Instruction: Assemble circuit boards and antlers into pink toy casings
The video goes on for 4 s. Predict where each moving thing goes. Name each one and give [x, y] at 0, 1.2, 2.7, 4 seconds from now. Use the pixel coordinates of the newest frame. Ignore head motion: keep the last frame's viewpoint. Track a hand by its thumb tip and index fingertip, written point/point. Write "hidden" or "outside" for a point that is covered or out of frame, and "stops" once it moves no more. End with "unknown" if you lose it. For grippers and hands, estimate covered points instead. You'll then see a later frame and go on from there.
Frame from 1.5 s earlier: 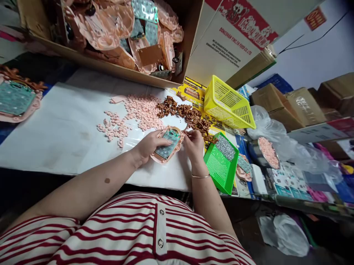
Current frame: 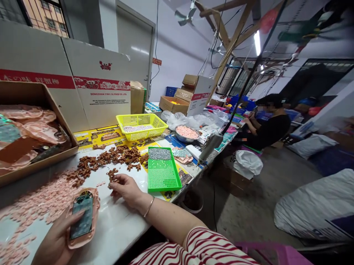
pink toy casing with circuit board: [83, 217] [99, 217] [101, 217] [105, 219]
brown plastic antler: [113, 176] [106, 184] [106, 189] [111, 190]
left hand: [89, 207]/[89, 194] [108, 210]/[108, 203] [110, 212]/[108, 202] [113, 215]/[111, 206]
right hand: [109, 185]/[111, 182] [109, 190]/[106, 191] [110, 194]/[106, 198] [107, 195]/[103, 190]

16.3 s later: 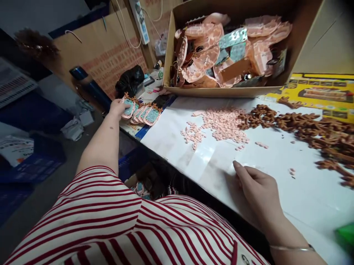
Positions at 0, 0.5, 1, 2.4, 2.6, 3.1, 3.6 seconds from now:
pink toy casing with circuit board: [128, 108] [134, 109] [135, 105] stops
pink toy casing shell: hidden hidden hidden hidden outside [272, 50] [233, 134]
pink toy casing with speaker: hidden hidden hidden hidden [199, 38] [215, 109] [215, 109]
left hand: [132, 106]/[128, 102] [132, 107]/[129, 104] [190, 75]/[190, 58] unknown
right hand: [233, 162]/[239, 182] [228, 157]/[237, 178] [208, 143]/[218, 157] [209, 139]/[221, 153] [209, 139]/[222, 153] [252, 120]/[228, 133] [257, 124]/[240, 122]

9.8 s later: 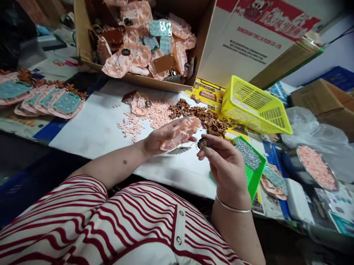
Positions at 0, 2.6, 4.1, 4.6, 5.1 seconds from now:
pink toy casing shell: [181, 133] [186, 143] [184, 136] [176, 120] [172, 141]
green circuit board: [180, 150] hidden [187, 155] [174, 141] [192, 134]
small round black speaker: [203, 144] [202, 134] [188, 126] [176, 110] hidden
left hand: [178, 134]/[197, 123] [197, 134]/[201, 132] [192, 129]/[193, 126] [184, 111]/[180, 112] [183, 130]/[181, 130]
right hand: [203, 148]/[204, 136] [204, 139]/[204, 132] [191, 133]/[188, 125] [177, 145]/[180, 123] [193, 140]/[194, 131]

